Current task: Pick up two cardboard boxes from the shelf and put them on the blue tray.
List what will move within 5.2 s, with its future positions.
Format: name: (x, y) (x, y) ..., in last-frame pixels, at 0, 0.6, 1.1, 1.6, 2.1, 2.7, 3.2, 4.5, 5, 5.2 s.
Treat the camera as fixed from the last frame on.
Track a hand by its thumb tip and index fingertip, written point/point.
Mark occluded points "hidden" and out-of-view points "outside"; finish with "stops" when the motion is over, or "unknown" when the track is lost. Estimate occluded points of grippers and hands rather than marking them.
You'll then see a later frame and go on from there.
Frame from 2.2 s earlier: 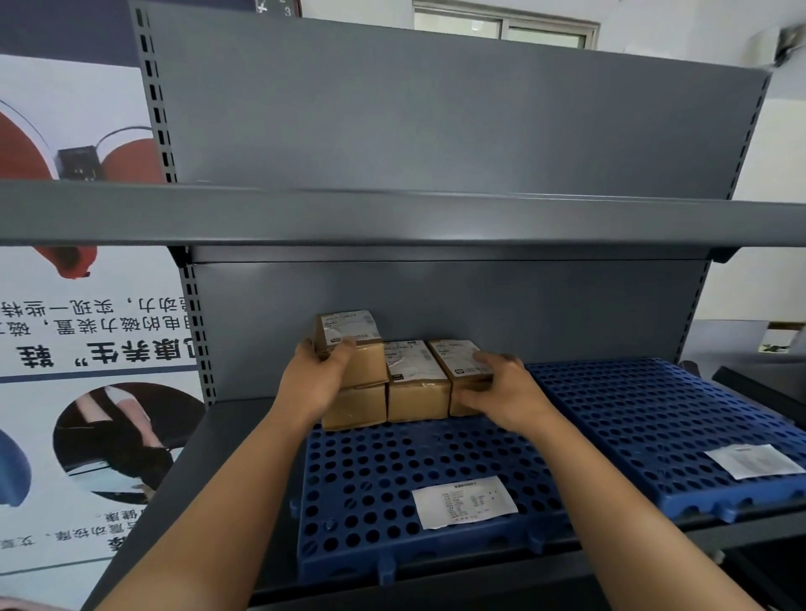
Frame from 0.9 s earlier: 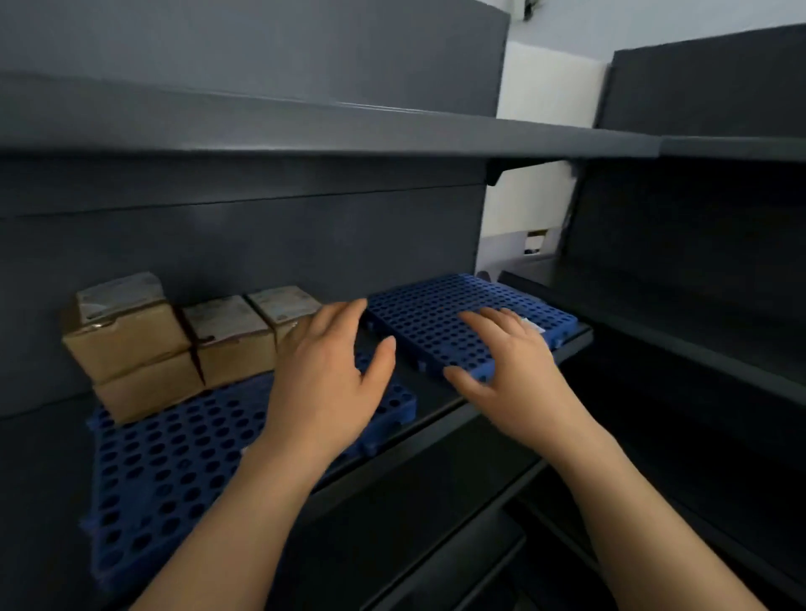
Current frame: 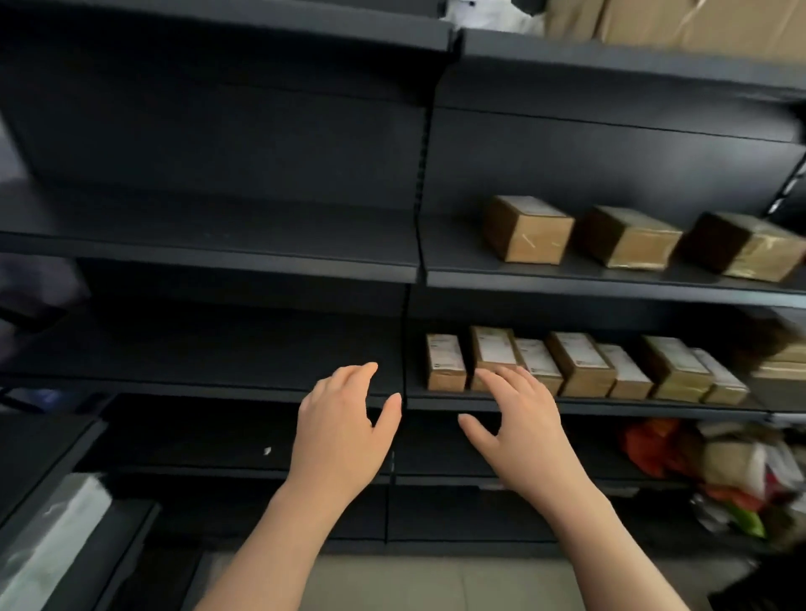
small cardboard box with white label: (445, 362) (445, 362) (448, 354) (443, 353) (451, 360) (463, 367) (491, 348) (341, 367) outside outside
small cardboard box with white label: (538, 363) (538, 363) (538, 363) (538, 363) (538, 357) (558, 357) (540, 350) (392, 345) (5, 370) outside
left hand: (395, 390)/(375, 353) (468, 366)/(452, 346) (471, 374)/(456, 355) (470, 377)/(446, 344) (482, 387)/(455, 348) (497, 395)/(466, 355) (524, 375)/(489, 335) (376, 379)/(319, 360) outside unknown
right hand: (458, 407)/(474, 358) (544, 395)/(558, 374) (534, 380)/(547, 362) (543, 369)/(552, 354) (528, 372)/(540, 359) (547, 374)/(563, 357) (536, 368)/(559, 347) (397, 362)/(404, 329) (30, 403)/(40, 338) outside

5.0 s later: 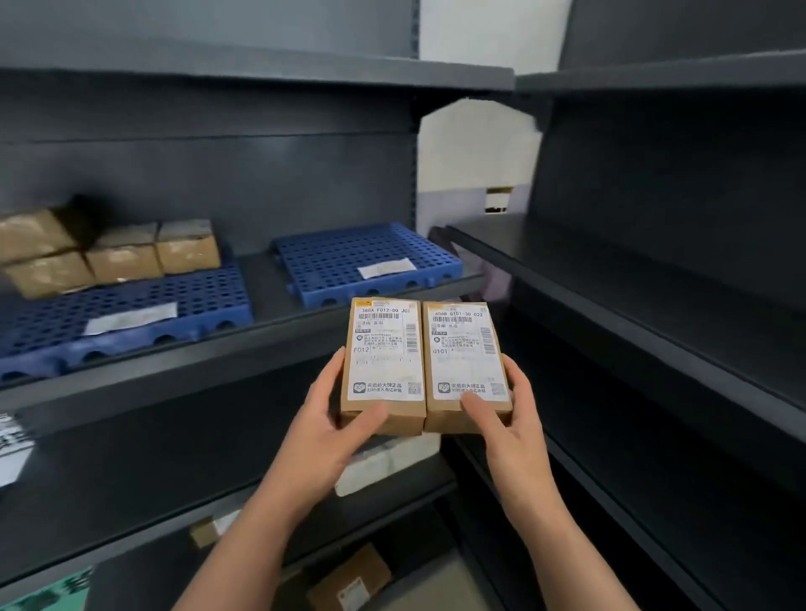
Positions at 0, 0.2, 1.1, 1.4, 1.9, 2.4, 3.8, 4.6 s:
small cardboard box with white label: (384, 364) (279, 314) (117, 199) (120, 205) (109, 219) (112, 217) (112, 217) hidden
small cardboard box with white label: (465, 363) (360, 305) (203, 197) (197, 197) (177, 205) (169, 205) stops
left hand: (391, 406)/(354, 339) (270, 335)/(217, 282) (127, 227)/(100, 177) (133, 226)/(108, 178) (105, 218)/(85, 186) (82, 225)/(2, 176) (58, 221)/outside (337, 314)/(339, 286)
right hand: (462, 394)/(490, 349) (362, 332)/(389, 288) (202, 195)/(227, 175) (193, 192)/(219, 177) (178, 185)/(206, 188) (158, 200)/(196, 188) (153, 205)/(196, 177) (383, 332)/(415, 294)

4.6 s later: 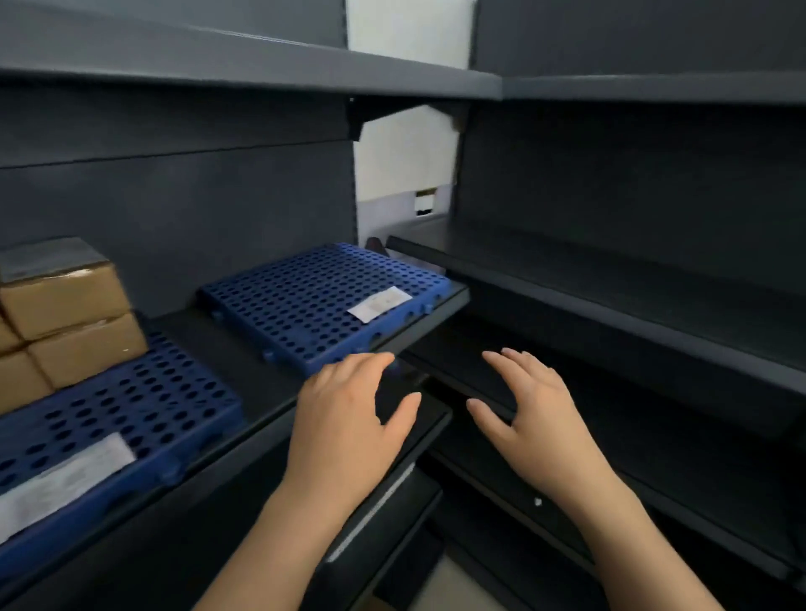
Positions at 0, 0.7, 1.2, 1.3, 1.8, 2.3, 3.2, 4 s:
left hand: (417, 391)/(393, 351) outside outside outside outside outside outside outside
right hand: (468, 396)/(482, 339) outside outside outside outside outside outside outside

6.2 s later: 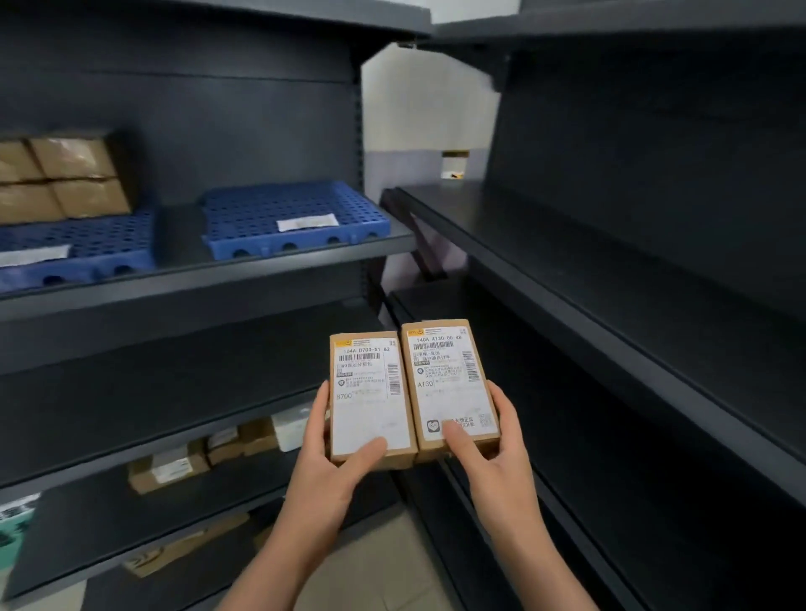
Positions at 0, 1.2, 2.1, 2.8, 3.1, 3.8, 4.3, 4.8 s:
small cardboard box with white label: (370, 398) outside outside outside outside outside outside hidden
small cardboard box with white label: (448, 385) (35, 96) (9, 90) (5, 91) (10, 92) outside outside hidden
left hand: (384, 442)/(334, 375) outside outside outside outside outside outside (269, 217)/(282, 191)
right hand: (443, 424)/(479, 376) (39, 114)/(102, 103) (15, 79)/(75, 103) (31, 91)/(66, 117) (26, 90)/(92, 112) (27, 115)/(103, 114) (97, 166)/(141, 136) (333, 264)/(381, 235)

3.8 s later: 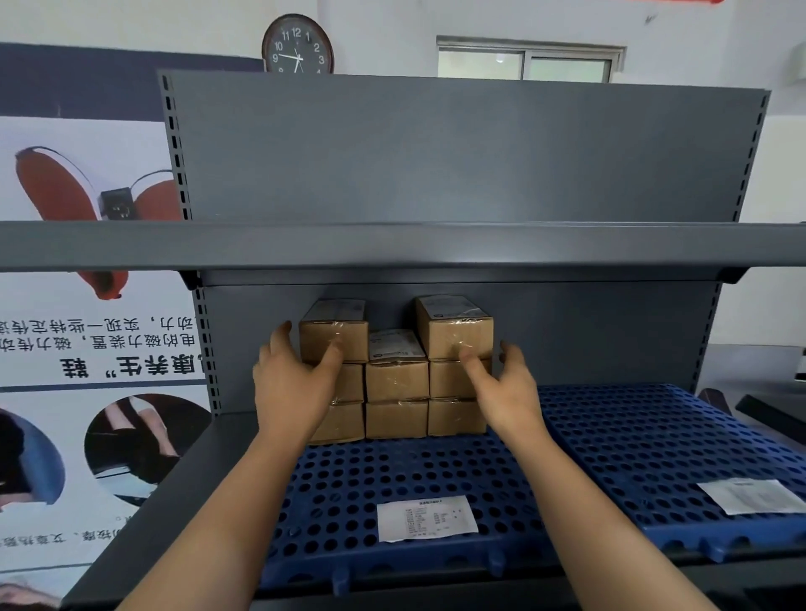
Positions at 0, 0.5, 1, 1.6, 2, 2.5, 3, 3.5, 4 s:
left hand: (338, 337)/(287, 318) (497, 411)/(464, 359) outside unknown
right hand: (462, 346)/(503, 335) (565, 429)/(596, 385) outside unknown

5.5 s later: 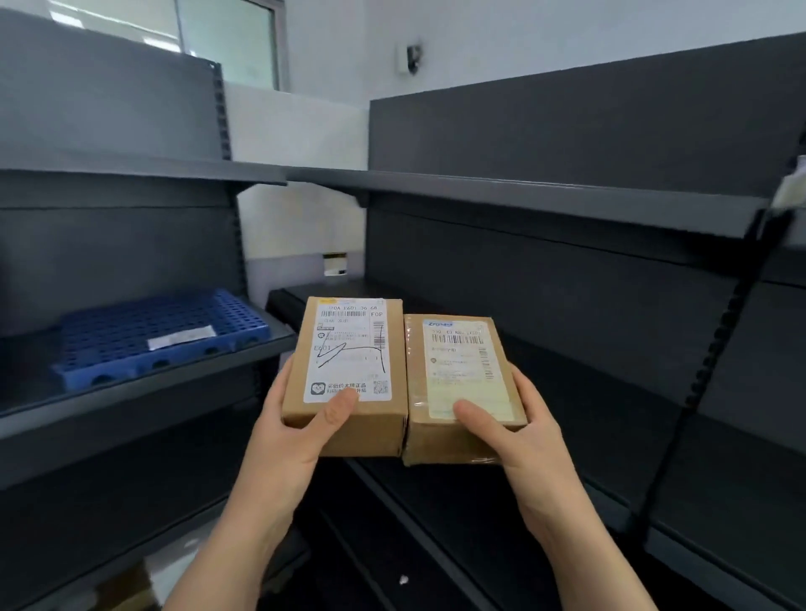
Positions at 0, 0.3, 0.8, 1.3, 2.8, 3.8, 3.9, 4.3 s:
larger cardboard box with scribbled label: (349, 374) (120, 359) (16, 318) (70, 292) (75, 290) hidden hidden hidden
larger taped cardboard box with yellowish label: (460, 387) (263, 356) (153, 307) (153, 275) (151, 285) hidden hidden hidden
left hand: (355, 395)/(323, 344) (103, 372)/(80, 336) outside (62, 271)/(37, 282) (63, 264)/(24, 272) (322, 379)/(329, 350) (372, 404)/(379, 369) outside/(724, 534)
right hand: (456, 409)/(488, 356) (240, 370)/(285, 324) (129, 303)/(172, 274) (136, 262)/(164, 256) (153, 263)/(187, 259) (388, 420)/(421, 396) (445, 459)/(482, 434) outside

